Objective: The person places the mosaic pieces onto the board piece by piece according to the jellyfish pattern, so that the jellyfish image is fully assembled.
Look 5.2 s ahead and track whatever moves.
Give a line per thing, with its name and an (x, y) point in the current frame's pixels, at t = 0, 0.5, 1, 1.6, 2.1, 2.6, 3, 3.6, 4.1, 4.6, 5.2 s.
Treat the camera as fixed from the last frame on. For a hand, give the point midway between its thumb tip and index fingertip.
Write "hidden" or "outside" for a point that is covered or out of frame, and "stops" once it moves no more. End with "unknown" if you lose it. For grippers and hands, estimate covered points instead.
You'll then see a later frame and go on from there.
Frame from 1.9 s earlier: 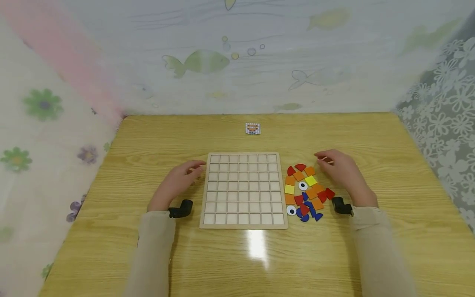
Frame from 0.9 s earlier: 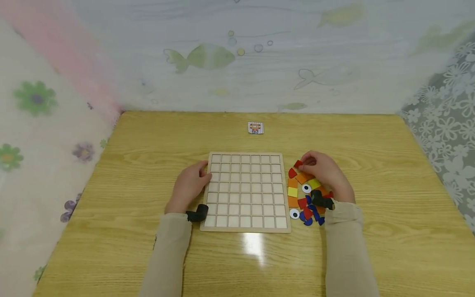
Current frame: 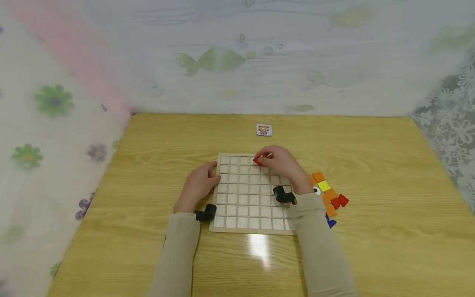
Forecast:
red quarter-circle tile: (258, 161) (237, 164) (235, 167) stops
orange square tile: (318, 177) (318, 177) (318, 177) (318, 177) (318, 177) (318, 177) (319, 176) (319, 176) (321, 171) (298, 164) (266, 171)
right hand: (255, 158) (235, 163) (232, 165) (233, 165) (248, 162) (275, 164) (299, 164) (317, 175) (318, 170) (296, 161) (263, 167)

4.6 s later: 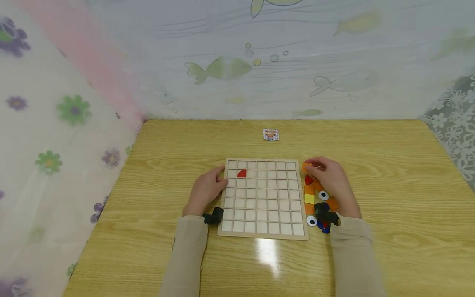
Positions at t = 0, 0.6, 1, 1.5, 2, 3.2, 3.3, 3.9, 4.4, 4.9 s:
orange square tile: (306, 167) (273, 175) (265, 175) (253, 172) stops
right hand: (303, 165) (271, 171) (262, 171) (252, 168) (250, 172) (274, 169) (280, 169) (310, 175) (313, 180) (313, 180)

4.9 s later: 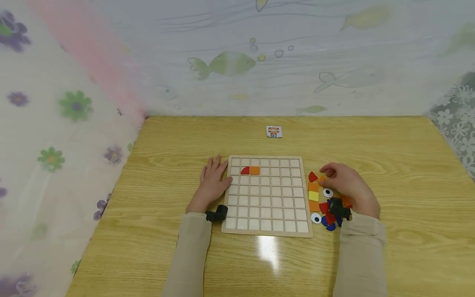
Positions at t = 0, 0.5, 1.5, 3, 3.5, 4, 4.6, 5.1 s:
orange square tile: (322, 179) (323, 174) (299, 166) (265, 171) stops
right hand: (317, 177) (321, 174) (297, 162) (265, 170) (263, 166) (277, 170) (304, 176) (311, 184)

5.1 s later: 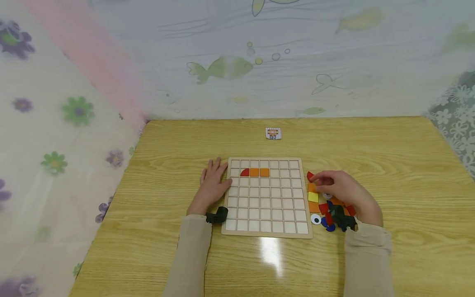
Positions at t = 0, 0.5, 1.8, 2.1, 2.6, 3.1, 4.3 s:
orange square tile: (312, 188) (312, 187) (311, 187) (310, 184) (297, 175) (282, 173) (274, 173)
right hand: (310, 185) (309, 186) (305, 187) (304, 179) (293, 173) (279, 171) (273, 170)

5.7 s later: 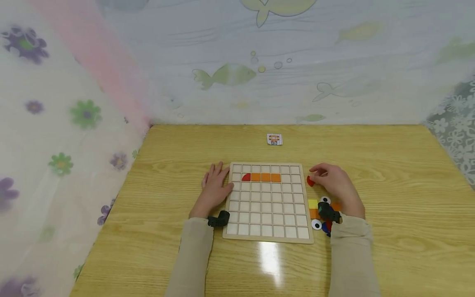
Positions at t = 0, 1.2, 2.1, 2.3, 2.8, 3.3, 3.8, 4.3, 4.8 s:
red quarter-circle tile: (310, 181) (310, 177) (312, 175) (312, 173) (306, 170) (292, 171) (285, 173) (284, 177) (286, 178)
right hand: (308, 175) (306, 179) (307, 175) (307, 174) (301, 169) (289, 169) (284, 172) (284, 174) (285, 168)

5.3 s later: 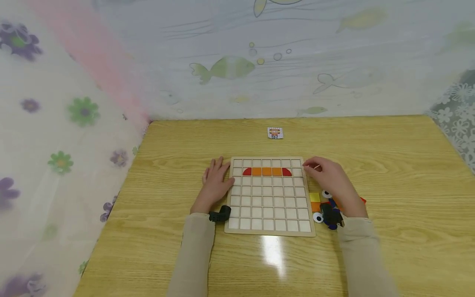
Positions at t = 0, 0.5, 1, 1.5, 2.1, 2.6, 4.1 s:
yellow square tile: (344, 188) (344, 188) (344, 188) (343, 187) (342, 183) (325, 178) (253, 180)
right hand: (301, 167) (327, 175) (340, 184) (338, 187) (337, 181) (321, 175) (252, 177)

